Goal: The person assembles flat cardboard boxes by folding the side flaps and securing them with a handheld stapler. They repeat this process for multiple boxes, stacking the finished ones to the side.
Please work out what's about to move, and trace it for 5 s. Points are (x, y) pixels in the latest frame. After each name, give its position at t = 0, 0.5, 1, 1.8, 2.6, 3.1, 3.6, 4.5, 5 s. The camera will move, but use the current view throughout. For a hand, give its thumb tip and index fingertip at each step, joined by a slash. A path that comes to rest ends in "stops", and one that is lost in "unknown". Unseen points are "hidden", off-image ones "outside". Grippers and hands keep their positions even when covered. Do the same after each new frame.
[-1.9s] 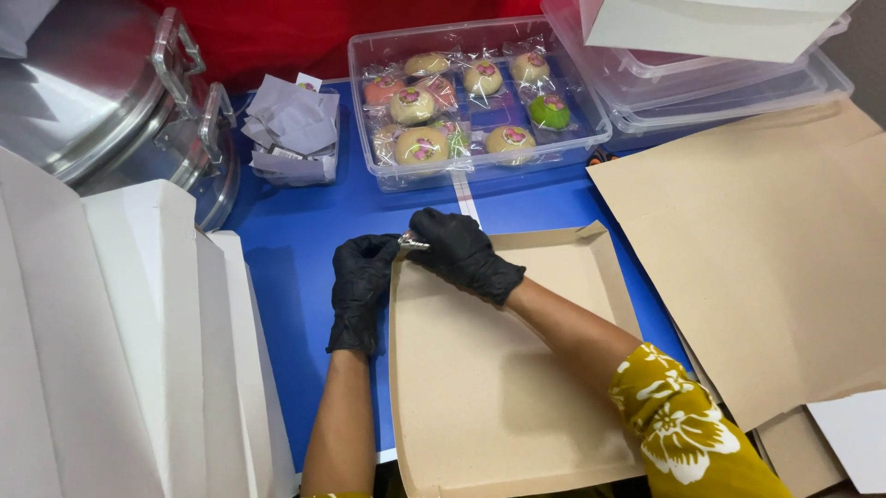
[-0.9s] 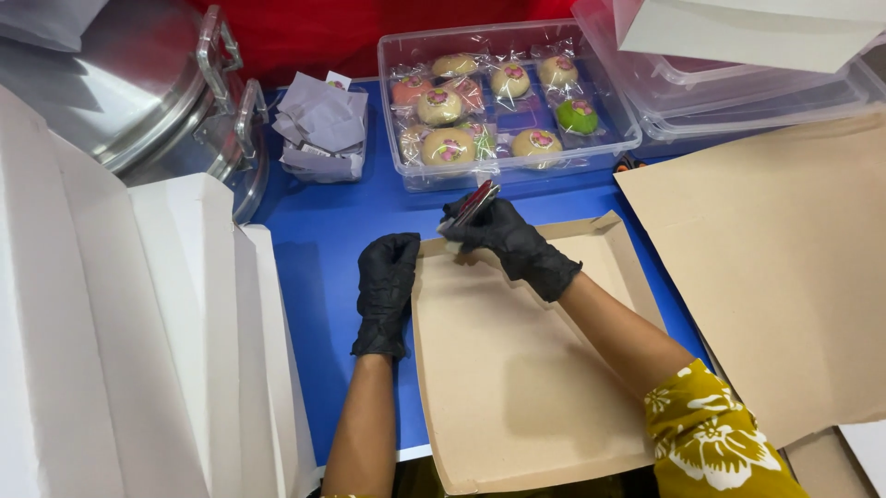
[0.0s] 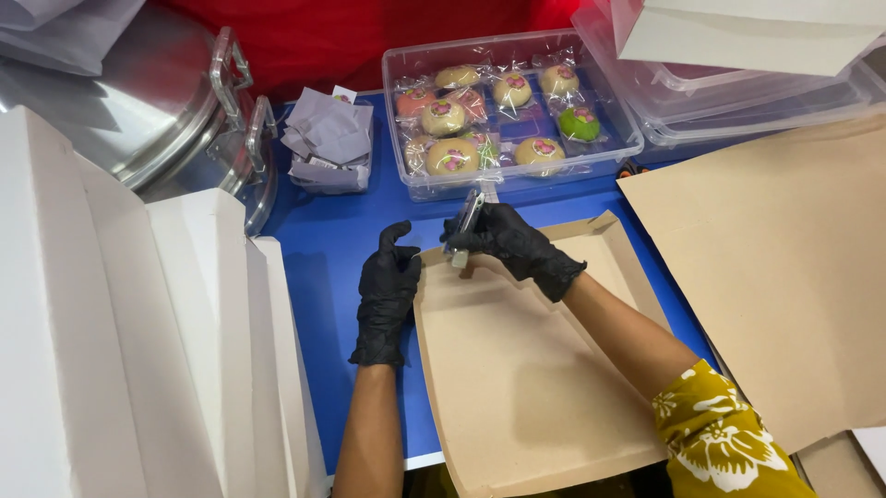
small metal stapler: (467, 225) (442, 229) (432, 221) (425, 226) (430, 224) (466, 207) (451, 219) (430, 228) (427, 228)
left hand: (413, 260)/(407, 229) (417, 260)/(410, 239) (417, 257)/(407, 242) (412, 260)/(403, 243) (409, 263)/(400, 242) (412, 262)/(407, 244) (412, 260)/(406, 244) (414, 261)/(407, 247) (429, 260)/(410, 231)
right hand: (449, 241)/(447, 229) (422, 253)/(420, 238) (413, 248)/(422, 243) (406, 251)/(419, 241) (407, 250)/(421, 240) (451, 228)/(449, 203) (429, 231)/(434, 221) (411, 253)/(421, 245) (406, 253)/(418, 247)

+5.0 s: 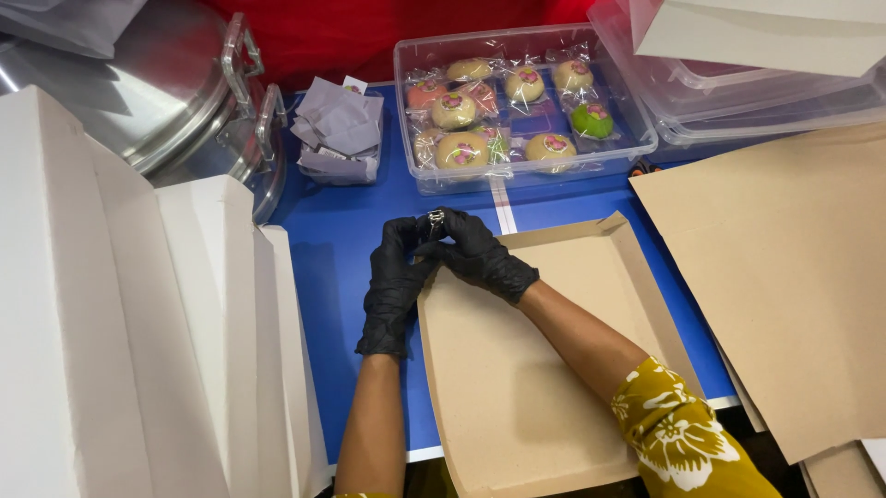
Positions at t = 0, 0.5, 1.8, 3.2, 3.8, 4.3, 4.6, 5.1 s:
small metal stapler: (435, 223) (433, 225) (502, 170) (581, 239) (567, 225) (515, 262) (528, 286) (548, 231)
shallow cardboard box lid: (551, 354) (551, 355) (547, 355) (519, 376) (489, 359) (462, 376) (467, 369) (494, 375)
left hand: (436, 255)/(418, 225) (436, 255)/(418, 219) (413, 253)/(412, 234) (442, 253)/(436, 235) (523, 215)/(528, 199) (428, 221)/(430, 202) (457, 219)/(449, 202) (533, 240)/(529, 197)
right hand: (413, 247)/(425, 241) (412, 247)/(425, 240) (473, 172)/(475, 169) (584, 249)/(584, 235) (557, 234)/(564, 219) (526, 273)/(520, 254) (533, 295)/(535, 274) (541, 242)/(555, 229)

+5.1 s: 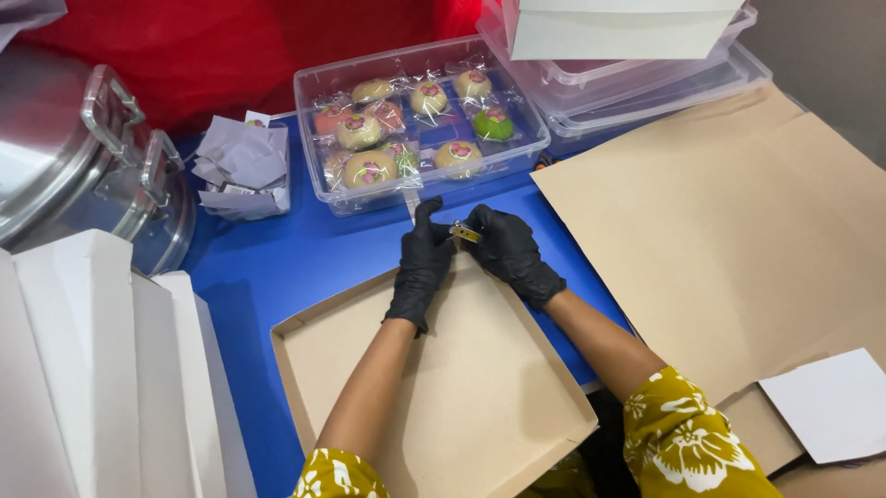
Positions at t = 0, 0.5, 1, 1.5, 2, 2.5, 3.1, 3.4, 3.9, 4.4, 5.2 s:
small metal stapler: (467, 232) (461, 247) (460, 247) (523, 201) (473, 231) (517, 208) (501, 196) (491, 204) stops
shallow cardboard box lid: (433, 380) (433, 381) (438, 372) (438, 359) (439, 362) (437, 359) (441, 363) (438, 360) (432, 358) stops
left hand: (452, 243)/(441, 203) (441, 255)/(437, 229) (451, 239)/(445, 219) (456, 239)/(449, 217) (465, 242)/(453, 225) (460, 232)/(451, 220) (463, 235)/(459, 237) (462, 232)/(454, 234) (469, 237)/(458, 233) (471, 242)/(461, 231) (482, 250)/(464, 222)
right hand: (462, 244)/(473, 229) (475, 248)/(473, 238) (477, 244)/(468, 231) (523, 171)/(508, 194) (468, 238)/(467, 222) (530, 168)/(499, 193) (487, 212)/(485, 186) (474, 223)/(471, 192) (471, 223)/(472, 212) (475, 224)/(470, 216) (470, 226)/(471, 219)

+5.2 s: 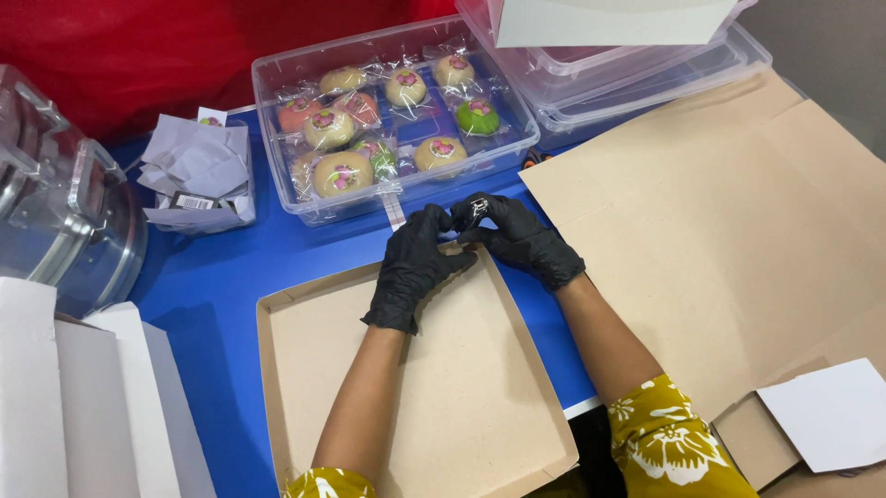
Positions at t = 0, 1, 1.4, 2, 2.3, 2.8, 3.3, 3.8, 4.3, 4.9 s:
small metal stapler: (475, 212) (476, 214) (478, 211) (531, 170) (517, 202) (520, 197) (520, 219) outside outside (483, 178)
shallow cardboard box lid: (415, 379) (418, 383) (419, 382) (424, 373) (427, 374) (436, 352) (395, 302) (492, 45) outside outside
left hand: (470, 258)/(449, 228) (473, 244)/(458, 229) (475, 239)/(456, 227) (452, 242)/(456, 222) (382, 236)/(369, 212) (304, 302)/(285, 281) (262, 290)/(234, 254) (280, 246)/(294, 204) (390, 265)/(401, 238) (427, 254)/(432, 227)
right hand: (456, 236)/(457, 229) (454, 238)/(459, 227) (454, 237)/(460, 232) (509, 164)/(514, 151) (489, 232)/(503, 222) (503, 220)/(512, 208) (498, 240)/(490, 188) outside outside (484, 218)/(470, 172)

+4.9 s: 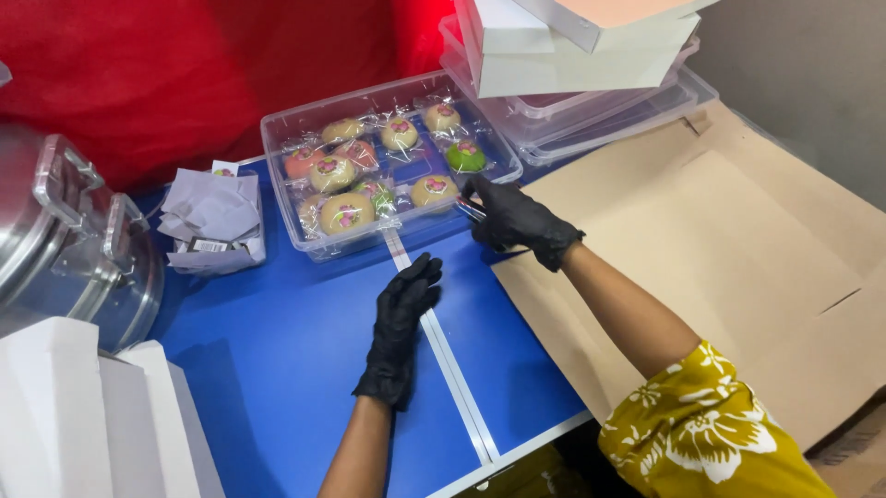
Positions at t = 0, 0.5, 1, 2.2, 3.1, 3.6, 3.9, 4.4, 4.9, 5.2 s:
small metal stapler: (472, 209) (528, 188) (613, 201) (589, 206) (629, 187) (580, 168) (420, 234) (402, 261) (389, 240) (392, 249)
large cardboard box blank with white flap: (720, 263) (677, 286) (493, 320) (464, 372) (469, 386) (483, 380) (468, 399) (463, 427) (465, 413) (459, 417)
flat cardboard sheet with narrow flaps: hidden hidden (772, 254) (788, 246) (784, 238) (774, 236) (728, 257) stops
left hand: (425, 280)/(428, 256) (475, 274)/(459, 246) (305, 264)/(289, 249) (288, 316)/(271, 249) (305, 347)/(298, 284) (343, 340)/(322, 279) (340, 346)/(305, 287) (313, 375)/(295, 310) (318, 354)/(302, 298) (314, 357)/(298, 307)
right hand: (476, 245)/(460, 204) (520, 220)/(527, 180) (592, 229)/(607, 213) (565, 225)/(597, 204) (638, 210)/(624, 174) (579, 197)/(577, 164) (432, 254)/(424, 230) (410, 277)/(410, 256) (398, 254)/(391, 236) (399, 270)/(395, 244)

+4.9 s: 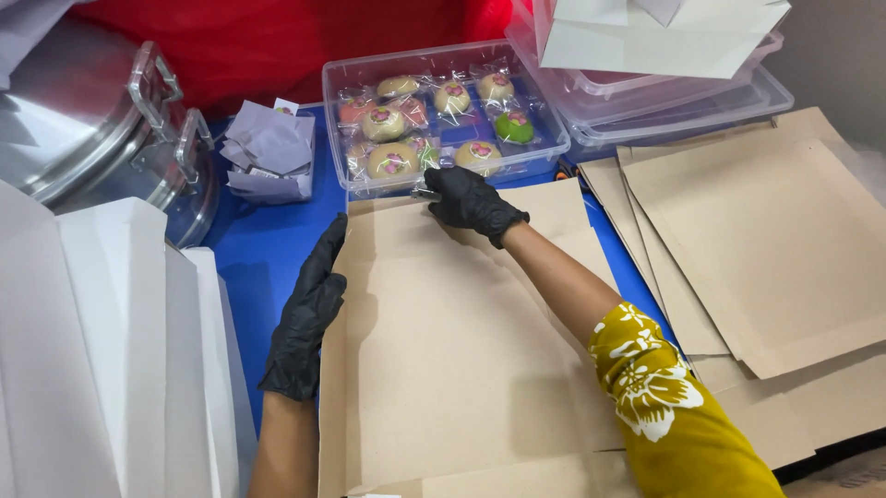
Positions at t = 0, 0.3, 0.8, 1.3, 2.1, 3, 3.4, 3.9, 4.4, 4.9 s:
small metal stapler: (426, 194) (428, 200) (447, 236) (374, 228) (412, 119) (389, 204) (492, 170) (533, 183) (509, 114) (541, 93)
large cardboard box blank with white flap: (473, 360) (468, 361) (474, 361) (486, 350) (475, 337) (471, 333) (477, 323) (476, 324) (528, 313) (495, 285)
left hand: (347, 278)/(340, 225) (343, 282)/(335, 234) (338, 266)/(338, 240) (364, 269)/(364, 243) (322, 293)/(318, 245) (340, 257)/(333, 221) (366, 244)/(351, 210) (381, 187)/(380, 154) (443, 165)/(469, 117) (430, 117)/(446, 93)
right hand: (432, 208)/(429, 190) (432, 221)/(432, 196) (464, 244)/(456, 212) (376, 233)/(360, 215) (407, 154)/(405, 130) (387, 217)/(383, 189) (487, 193)/(485, 164) (545, 206)/(537, 188) (499, 118)/(502, 98) (536, 107)/(548, 89)

